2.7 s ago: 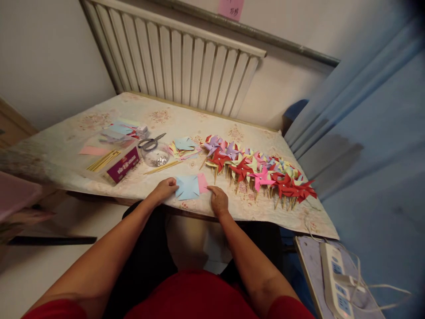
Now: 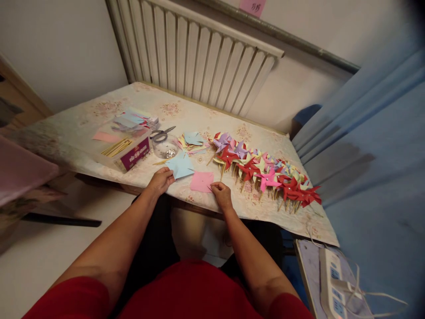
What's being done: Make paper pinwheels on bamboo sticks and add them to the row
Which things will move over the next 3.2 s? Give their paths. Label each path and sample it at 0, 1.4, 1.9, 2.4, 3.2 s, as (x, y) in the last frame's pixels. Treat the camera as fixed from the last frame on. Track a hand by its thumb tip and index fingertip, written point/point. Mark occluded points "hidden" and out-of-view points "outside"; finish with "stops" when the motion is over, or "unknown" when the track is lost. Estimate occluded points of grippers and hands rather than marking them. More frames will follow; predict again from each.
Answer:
right hand: (212, 186)/(211, 186) (220, 190)/(219, 185) unknown

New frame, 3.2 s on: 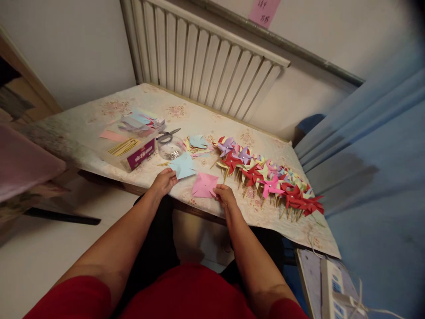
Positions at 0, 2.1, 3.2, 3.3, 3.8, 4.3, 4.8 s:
light blue paper square: (183, 166) (206, 181) (203, 184) (203, 184) (205, 184) (209, 186) (208, 187)
pink paper square: (205, 185) (204, 191) (203, 194) (203, 194) hidden hidden hidden
right hand: (213, 190)/(215, 189) (214, 186)/(215, 186) (213, 190)/(212, 190) (212, 190)/(212, 190) (212, 189)/(212, 190) (217, 185)/(215, 180) (201, 195)/(204, 181)

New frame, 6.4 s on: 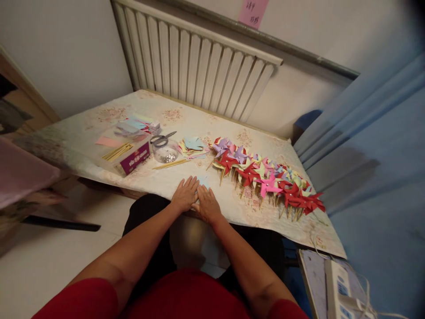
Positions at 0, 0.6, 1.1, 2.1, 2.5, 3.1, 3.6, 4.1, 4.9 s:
left hand: (199, 193)/(200, 182) (197, 191)/(200, 182) (197, 192)/(200, 182) (197, 192)/(198, 182) (196, 192)/(196, 181) (196, 192)/(195, 181) (194, 191)/(196, 181) (194, 191)/(196, 180) (194, 186)/(193, 176)
right hand: (191, 204)/(196, 187) (197, 208)/(201, 192) (198, 198)/(200, 185) (191, 193)/(197, 181) (191, 194)/(197, 182) (193, 197)/(198, 184) (191, 198)/(198, 184) (196, 194)/(198, 183) (196, 195)/(198, 183)

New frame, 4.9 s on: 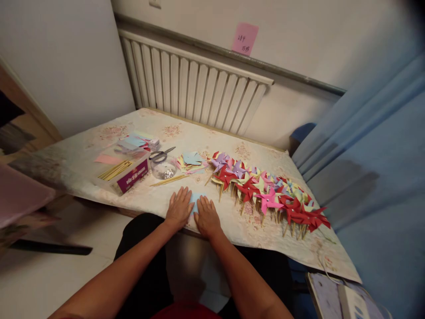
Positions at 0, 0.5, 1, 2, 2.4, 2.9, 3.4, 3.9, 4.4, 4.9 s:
left hand: (193, 203)/(192, 193) (199, 201)/(205, 194) (197, 202)/(204, 193) (198, 202)/(204, 195) stops
right hand: (195, 213)/(197, 200) (195, 213)/(197, 199) (196, 214)/(197, 199) (194, 217)/(198, 202) (193, 224)/(199, 207) (197, 220)/(202, 202) (192, 224)/(198, 205) (201, 224)/(206, 207) (189, 218)/(195, 199) (190, 218)/(197, 200)

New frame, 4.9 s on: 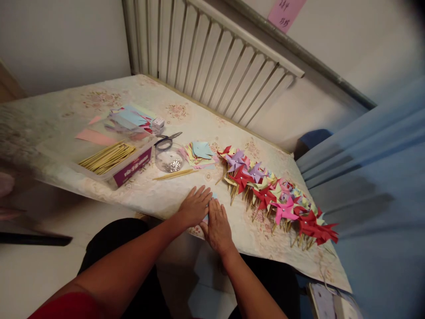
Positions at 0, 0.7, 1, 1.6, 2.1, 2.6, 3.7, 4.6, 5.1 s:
right hand: (200, 222)/(209, 202) (198, 221)/(208, 203) (201, 225)/(210, 207) (209, 225)/(215, 205) (199, 222)/(205, 202) stops

